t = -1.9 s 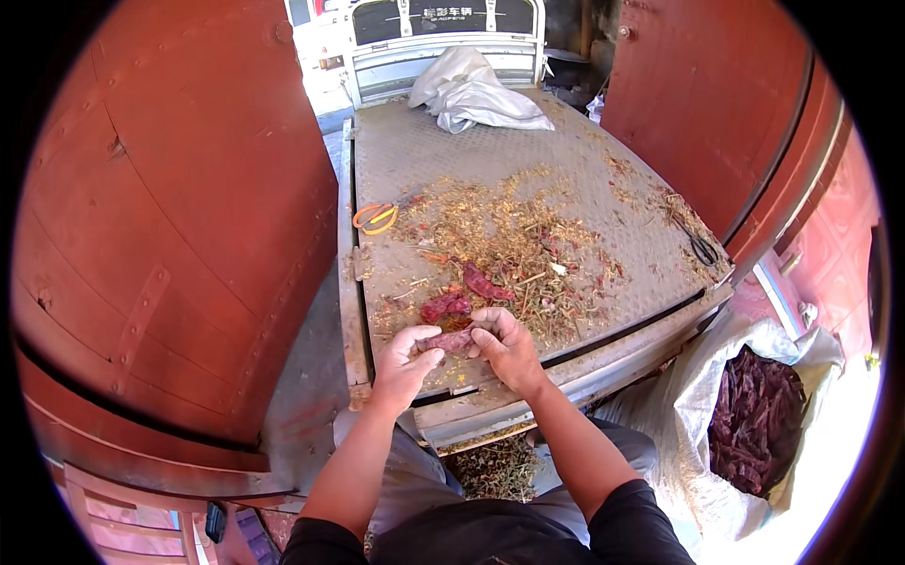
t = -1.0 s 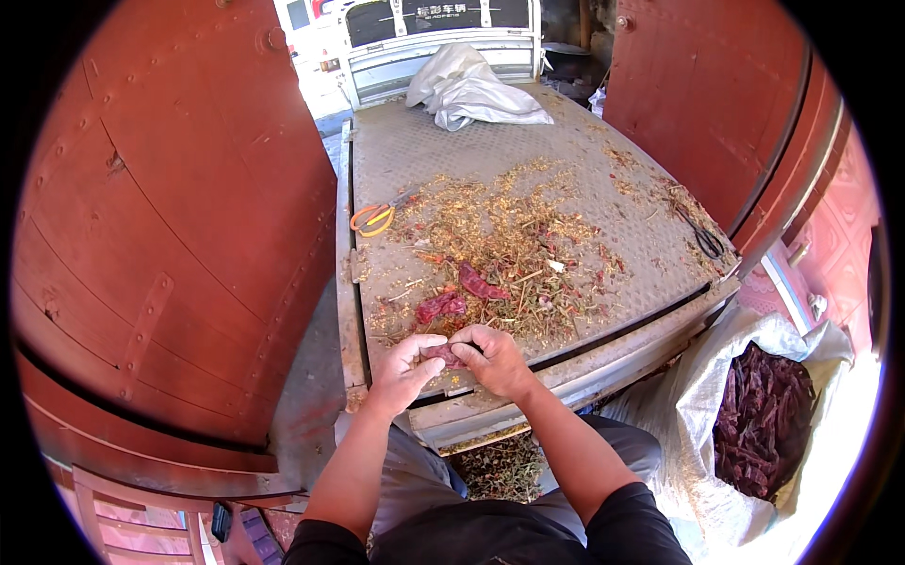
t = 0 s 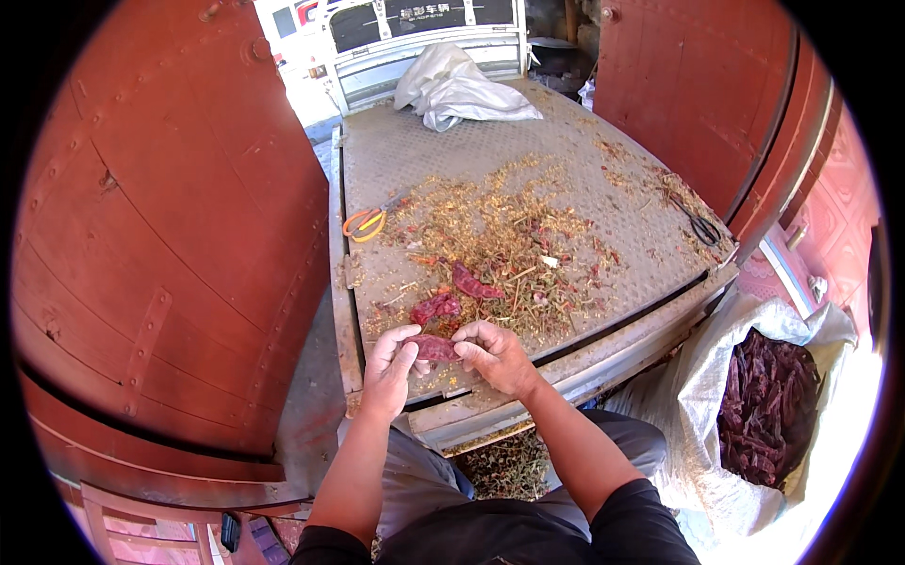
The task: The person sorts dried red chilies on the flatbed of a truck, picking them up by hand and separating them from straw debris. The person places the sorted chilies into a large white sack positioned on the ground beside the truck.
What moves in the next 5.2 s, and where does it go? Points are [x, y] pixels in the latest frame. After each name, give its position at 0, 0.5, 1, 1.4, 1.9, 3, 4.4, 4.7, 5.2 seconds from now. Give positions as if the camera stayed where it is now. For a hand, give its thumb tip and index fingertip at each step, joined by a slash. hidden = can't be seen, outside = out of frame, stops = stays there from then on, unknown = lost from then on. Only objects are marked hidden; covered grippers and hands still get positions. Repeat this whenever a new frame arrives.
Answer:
dark red dried chili: [433, 347] [440, 344] [448, 351] [448, 355] [448, 360] [450, 361] [447, 354] stops
curved bright red dried chili: [472, 284] [472, 284] [472, 284] [441, 291] stops
left hand: [412, 348]/[415, 333] [428, 359]/[422, 339] [441, 365]/[436, 344] [441, 369]/[437, 350] [438, 372]/[434, 353] [441, 373]/[436, 352] [439, 366]/[435, 346] stops
right hand: [455, 347]/[454, 346] [466, 330]/[464, 330] [495, 278]/[516, 245] [489, 287]/[488, 267] [556, 234]/[562, 233] [523, 290]/[526, 267] [517, 236]/[531, 231] [518, 248]/[526, 233] [490, 289]/[488, 276]

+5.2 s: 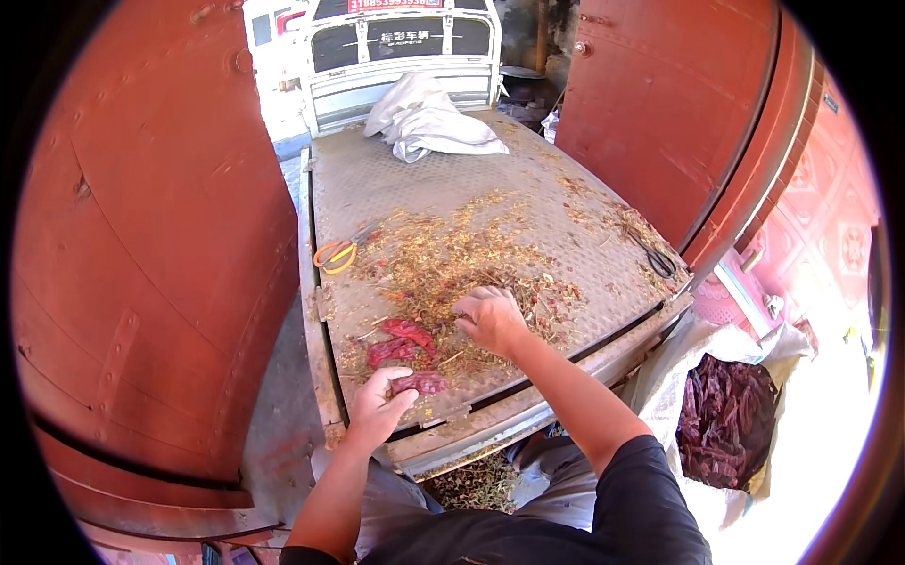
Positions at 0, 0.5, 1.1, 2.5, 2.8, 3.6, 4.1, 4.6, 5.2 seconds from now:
dark red dried chili: [417, 384] [420, 384] [420, 382] [407, 384] [411, 386] [414, 387] [407, 383] [388, 382] [403, 387]
left hand: [412, 395]/[408, 376] [415, 395]/[411, 376] [411, 393]/[406, 374] [398, 395]/[393, 376] [402, 398]/[397, 379] [405, 399]/[399, 380] [395, 393]/[391, 374] [373, 390]/[372, 369] [390, 397]/[386, 378]
right hand: [460, 323]/[457, 310] [475, 328]/[474, 313] [524, 297]/[533, 295] [465, 314]/[463, 297] [521, 306]/[524, 287] [479, 299]/[474, 286] [531, 306]/[535, 295] [477, 325]/[482, 302] [543, 298]/[545, 283]

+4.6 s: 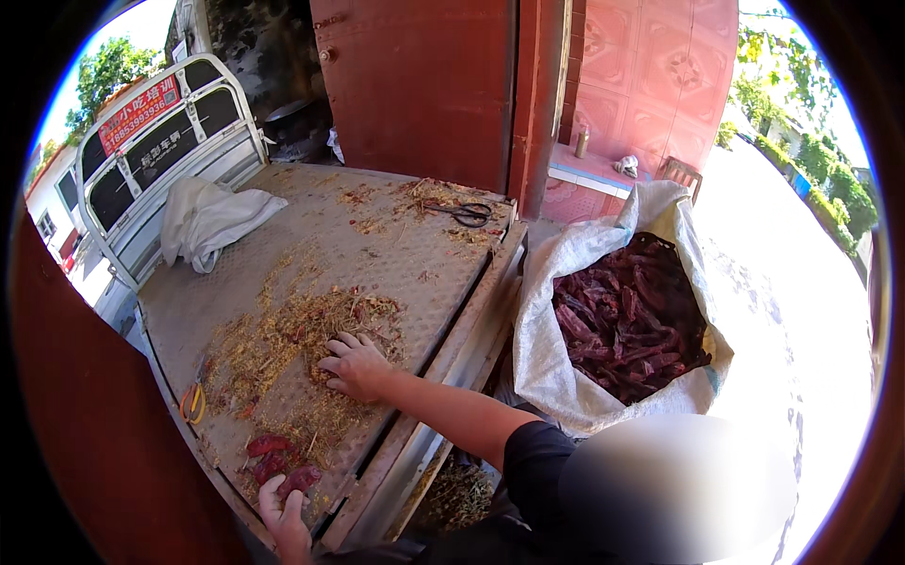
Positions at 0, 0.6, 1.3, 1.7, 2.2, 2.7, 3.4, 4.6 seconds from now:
dark red dried chili: [298, 482] [310, 479] [312, 481] [316, 480] [316, 480] [313, 477] [307, 473] [332, 484]
left hand: [292, 496]/[279, 480] [307, 494]/[293, 480] [311, 495]/[297, 481] [316, 494]/[301, 481] [316, 494]/[302, 480] [313, 492]/[299, 478] [302, 487]/[289, 473] [334, 496]/[318, 482]
right hand: [331, 388]/[323, 365] [371, 326]/[366, 311] [282, 416]/[274, 387] [306, 393]/[295, 371] [329, 381]/[323, 369] [324, 377]/[325, 372] [450, 327]/[451, 328] [268, 402]/[260, 388]

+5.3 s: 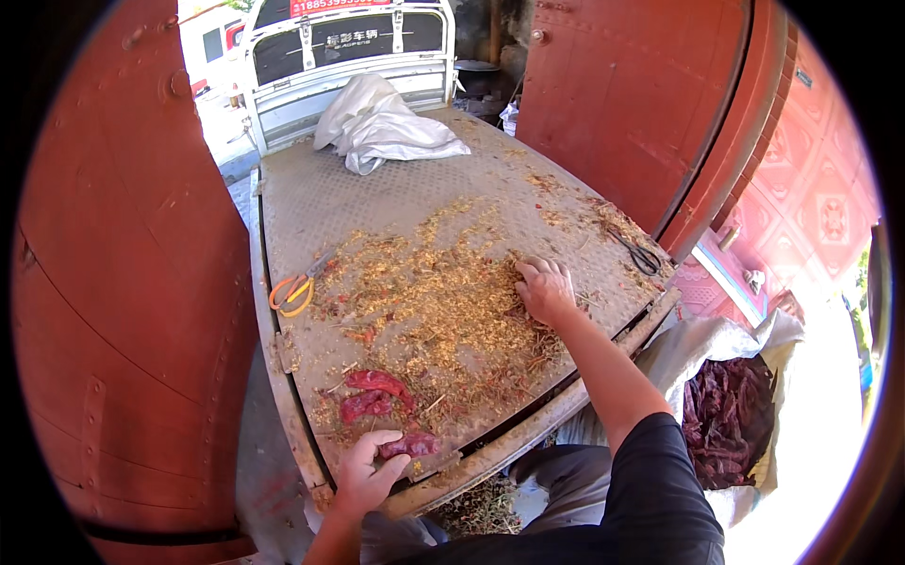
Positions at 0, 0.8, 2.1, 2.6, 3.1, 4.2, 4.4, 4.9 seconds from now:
right hand: [519, 284]/[520, 271] [447, 297]/[452, 297] [478, 286]/[482, 285] [467, 289]/[467, 290] [474, 295]/[473, 299] [515, 338]/[515, 338] [475, 338]/[475, 337] [454, 330]/[455, 327]

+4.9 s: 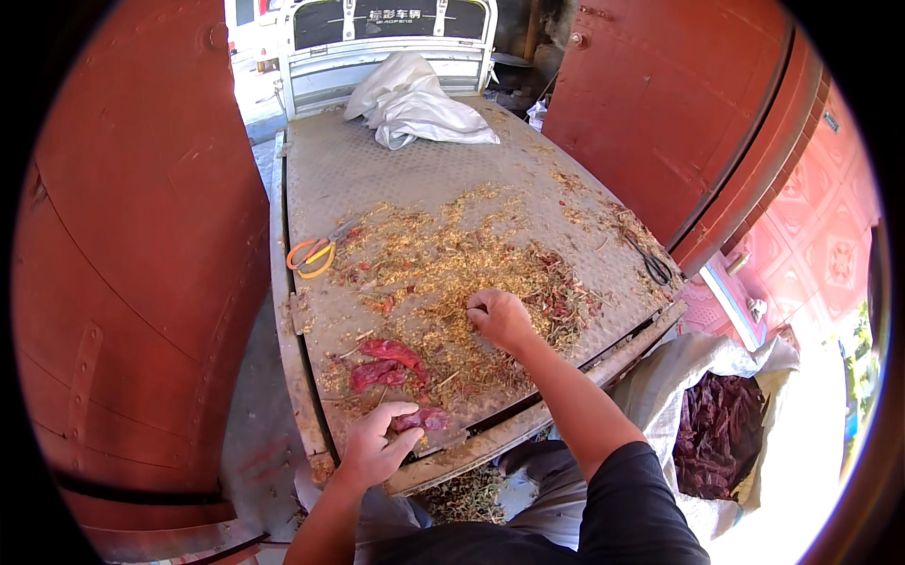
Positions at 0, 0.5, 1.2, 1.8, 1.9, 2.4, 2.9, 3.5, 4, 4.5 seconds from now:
right hand: [470, 311]/[470, 308] [488, 302]/[483, 310] [787, 329]/[783, 316] [542, 352]/[549, 321] [544, 335]/[550, 306] [474, 307]/[489, 282] [437, 338]/[434, 310] [478, 336]/[480, 308] [524, 335]/[519, 324] [501, 352]/[498, 336]

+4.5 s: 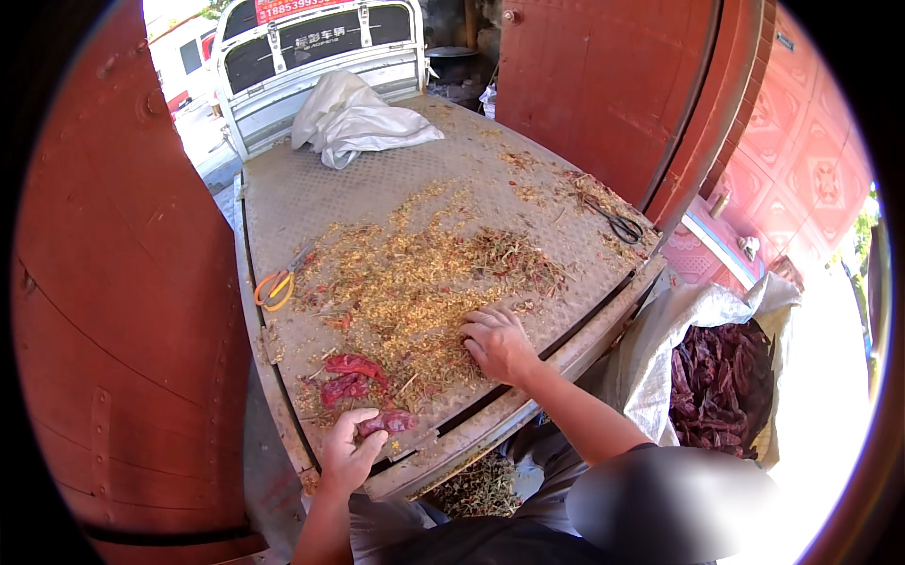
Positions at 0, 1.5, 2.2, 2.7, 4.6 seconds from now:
dark red dried chili: [385, 424] [384, 421] [386, 414] [381, 414] [368, 411]
left hand: [381, 437]/[370, 419] [381, 434]/[369, 414] [380, 427]/[370, 409] [377, 427]/[366, 408] [355, 424]/[348, 403]
right hand: [469, 346]/[463, 329] [484, 343]/[484, 334] [501, 321]/[497, 331] [736, 335]/[716, 315] [384, 403]/[395, 419]

